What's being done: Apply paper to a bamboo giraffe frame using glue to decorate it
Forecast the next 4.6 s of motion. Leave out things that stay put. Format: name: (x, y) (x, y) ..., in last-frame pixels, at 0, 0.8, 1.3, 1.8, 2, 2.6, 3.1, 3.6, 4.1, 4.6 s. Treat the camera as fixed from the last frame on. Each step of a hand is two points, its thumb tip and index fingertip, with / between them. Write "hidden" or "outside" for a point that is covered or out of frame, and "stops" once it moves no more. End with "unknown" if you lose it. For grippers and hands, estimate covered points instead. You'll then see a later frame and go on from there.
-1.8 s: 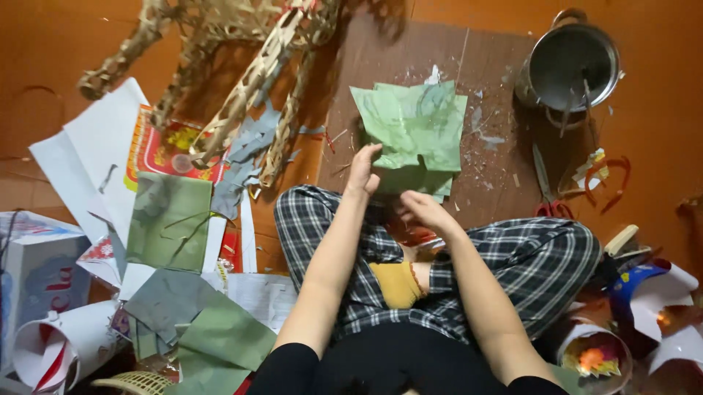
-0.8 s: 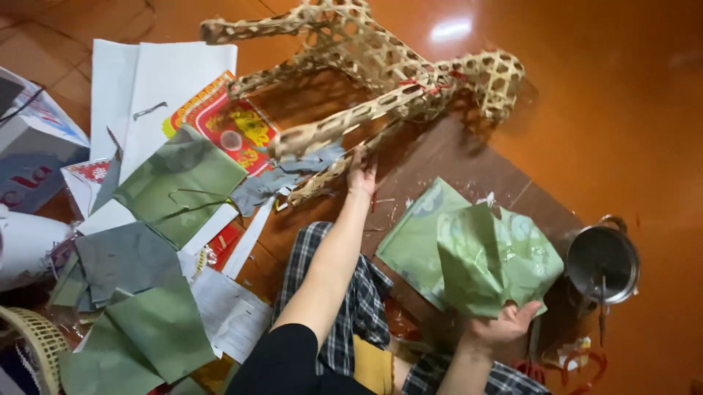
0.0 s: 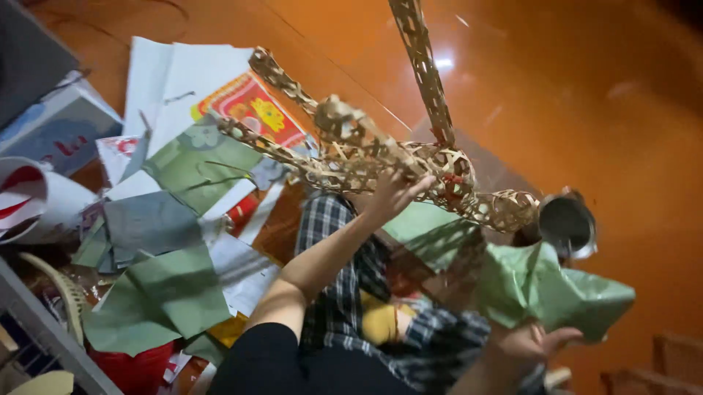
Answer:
woven bamboo giraffe frame: (384, 165) (444, 196) (431, 179) (441, 171) (426, 165) (410, 167) (428, 185) (433, 185) (455, 183) (443, 179)
green paper sheet: (549, 291) (497, 226) (477, 211) (490, 221) (482, 222) (471, 212) (469, 219) (455, 218) (478, 215) (469, 210)
left hand: (432, 181)/(424, 188) (443, 196)/(449, 181) (428, 181)/(435, 170) (452, 183)/(450, 178) (446, 186)/(442, 178) (440, 185)/(442, 171) (470, 179)/(482, 160) (477, 170)/(490, 163) (464, 201)/(476, 186) (477, 180)/(467, 188)
right hand: (564, 335)/(581, 311) (432, 246)/(455, 216) (447, 259)/(457, 219) (544, 220)/(537, 231) (544, 226)/(540, 238) (458, 234)/(476, 206) (453, 242)/(474, 207) (470, 217)/(467, 218) (454, 225)/(480, 198) (496, 209)/(515, 192)

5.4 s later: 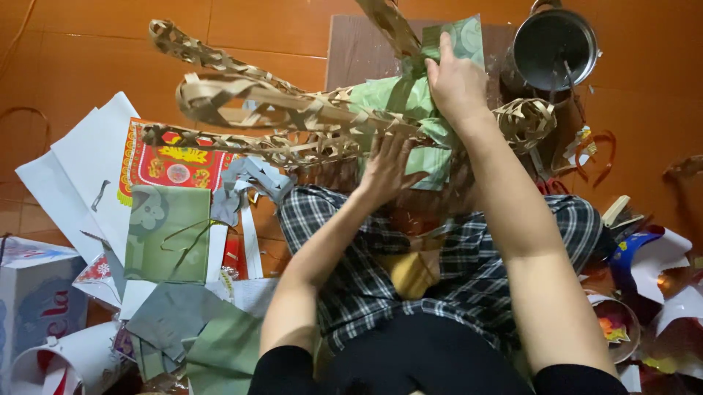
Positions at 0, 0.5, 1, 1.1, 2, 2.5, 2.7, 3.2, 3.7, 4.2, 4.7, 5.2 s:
woven bamboo giraffe frame: (351, 123) (347, 124) (339, 144) (339, 142) (353, 162) (354, 168) (358, 166) (347, 156) (344, 164) (347, 163) (346, 170) (342, 174)
green paper sheet: (409, 104) (408, 104) (406, 146) (402, 148) (423, 167) (421, 181) (423, 181) (387, 149) (384, 93) (363, 85) (369, 109) (371, 110)
left hand: (426, 172)/(410, 134) (395, 161)/(399, 149) (378, 110)/(396, 110) (371, 110)/(399, 129) (414, 144)/(427, 134) (414, 153)/(431, 100) (426, 155)/(442, 107) (397, 120)/(392, 110) (314, 53)/(319, 76) (309, 78)/(317, 92) (298, 83)/(312, 89) (302, 88)/(312, 91)
right hand: (430, 58)/(449, 30) (430, 69)/(446, 40) (422, 127)/(436, 87) (421, 129)/(435, 88) (459, 124)/(464, 112) (440, 151)/(418, 130) (446, 130)/(417, 129) (411, 156)/(428, 109) (435, 182)/(449, 140) (430, 171)/(438, 117) (446, 126)/(456, 93) (442, 120)/(456, 105)

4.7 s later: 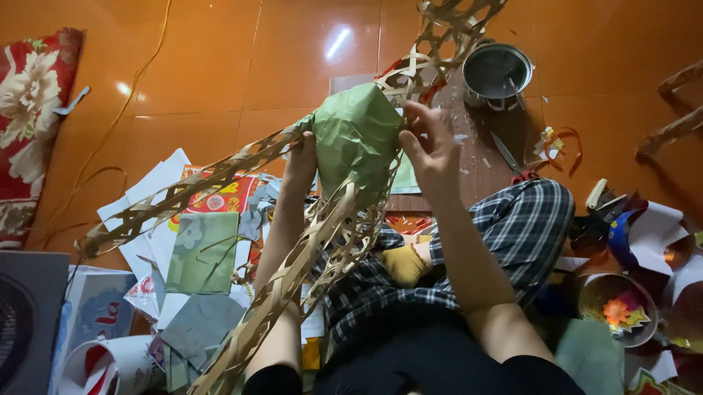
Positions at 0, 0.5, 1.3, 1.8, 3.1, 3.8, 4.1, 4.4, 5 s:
woven bamboo giraffe frame: (351, 197) (350, 203) (349, 200) (362, 201) (349, 197) (340, 197) (307, 160) (293, 122) (307, 112)
green paper sheet: (356, 137) (358, 139) (354, 139) (370, 151) (348, 138) (331, 137) (272, 123) (226, 132) (278, 122)
left hand: (307, 130)/(320, 135) (311, 134)/(322, 138) (308, 132)/(321, 137) (330, 149)/(333, 162) (303, 143)/(317, 142) (282, 136)/(298, 139) (284, 154)/(269, 130) (248, 162)/(252, 143) (273, 153)/(287, 152)
right hand: (401, 132)/(405, 107) (398, 128)/(406, 115) (397, 137)/(400, 137) (395, 162)/(370, 147) (356, 163)/(349, 148) (344, 153)/(330, 132) (362, 153)/(358, 121) (381, 201)/(365, 183) (367, 161)/(364, 141)

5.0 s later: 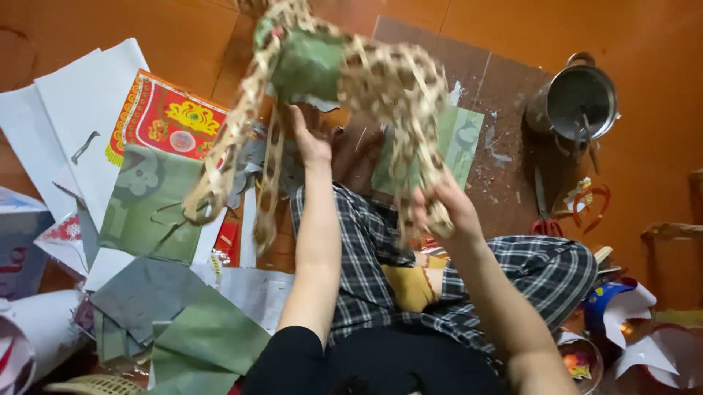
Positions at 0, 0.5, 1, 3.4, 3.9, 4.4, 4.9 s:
woven bamboo giraffe frame: (357, 75) (350, 35) stops
green paper sheet: (308, 66) (312, 21) stops
green paper sheet: (445, 148) (445, 148) (434, 160) (424, 166) (432, 168) (438, 167) (450, 159)
thin two-pronged glue applicator: (588, 140) (588, 140) (588, 140) (588, 140) (625, 155) (590, 165) (595, 163)
left hand: (290, 103)/(302, 103) (312, 117)/(315, 126) (401, 190)/(397, 167) (375, 193)/(361, 192) (381, 193)/(367, 195) (393, 192)/(384, 191) (400, 189)/(397, 178)
right hand: (434, 181)/(428, 149) (419, 181)/(413, 175) (429, 219)/(427, 213) (543, 220)/(541, 221) (558, 160)/(586, 154) (542, 189)/(554, 179) (552, 191)/(554, 185)

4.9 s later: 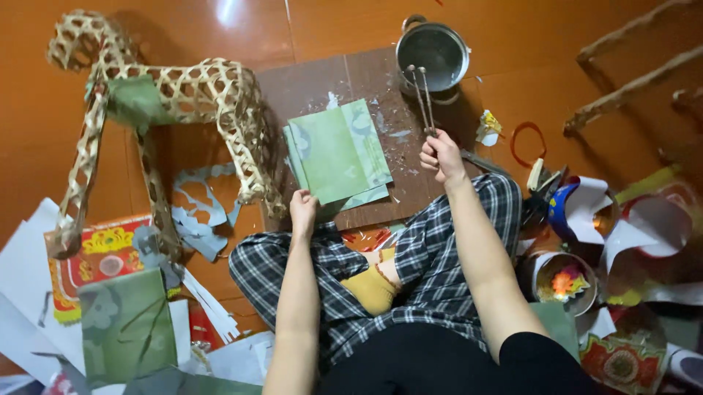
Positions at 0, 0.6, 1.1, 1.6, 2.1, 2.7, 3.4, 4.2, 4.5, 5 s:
thin two-pronged glue applicator: (422, 101) (417, 84) (371, 162) (335, 193) (361, 204) (355, 151) (326, 147) (397, 188) (370, 135) (403, 99)
left hand: (317, 199)/(312, 191) (326, 186)/(324, 188) (325, 190)/(326, 189) (322, 185)/(322, 187) (322, 182)/(319, 182) (320, 188)/(319, 188) (317, 191)/(316, 192) (315, 186)/(315, 186) stops
right hand: (429, 133)/(428, 127) (427, 129)/(418, 120) (396, 199)/(381, 172) (363, 230)/(352, 205) (393, 238)/(377, 211) (378, 190)/(370, 164) (345, 158)/(352, 165) (425, 223)/(418, 201) (388, 170)/(386, 145) (401, 122)/(398, 112)

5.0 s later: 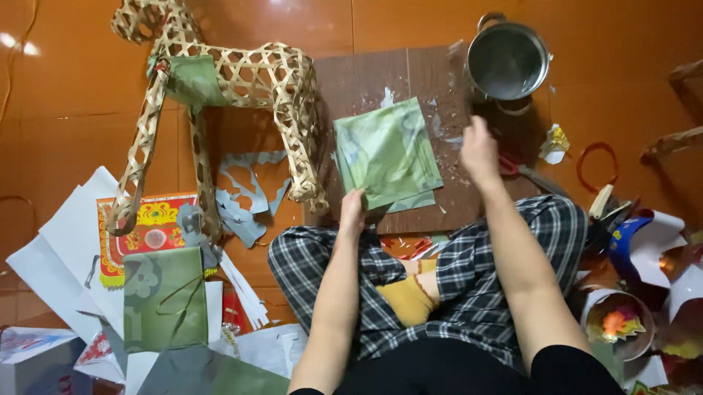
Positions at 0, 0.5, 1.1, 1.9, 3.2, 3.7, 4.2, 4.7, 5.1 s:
woven bamboo giraffe frame: (231, 77) (231, 77) (247, 98) (265, 129) (265, 129) (264, 134) (277, 126) (287, 119) (293, 118)
green paper sheet: (194, 82) (194, 82) (199, 111) (249, 133) stops
green paper sheet: (387, 154) (394, 148) (426, 161) (384, 197) (356, 169) (353, 169) (363, 162) (369, 162) (371, 163)
thin two-pronged glue applicator: (472, 104) (502, 105) stops
left hand: (363, 183)/(364, 184) (379, 179)/(378, 185) (306, 156)/(309, 152) (328, 176)/(344, 171) (326, 162)/(322, 163) (351, 156)/(337, 144) (361, 154)/(362, 148) (364, 148)/(366, 141) (364, 147)/(367, 141)
right hand: (468, 129)/(466, 118) (454, 150)/(446, 149) (435, 181)/(427, 185) (349, 117)/(358, 117) (337, 140)/(355, 106) (347, 139)/(369, 127) (401, 182)/(391, 178) (385, 201)/(368, 204) (387, 209)/(370, 212)

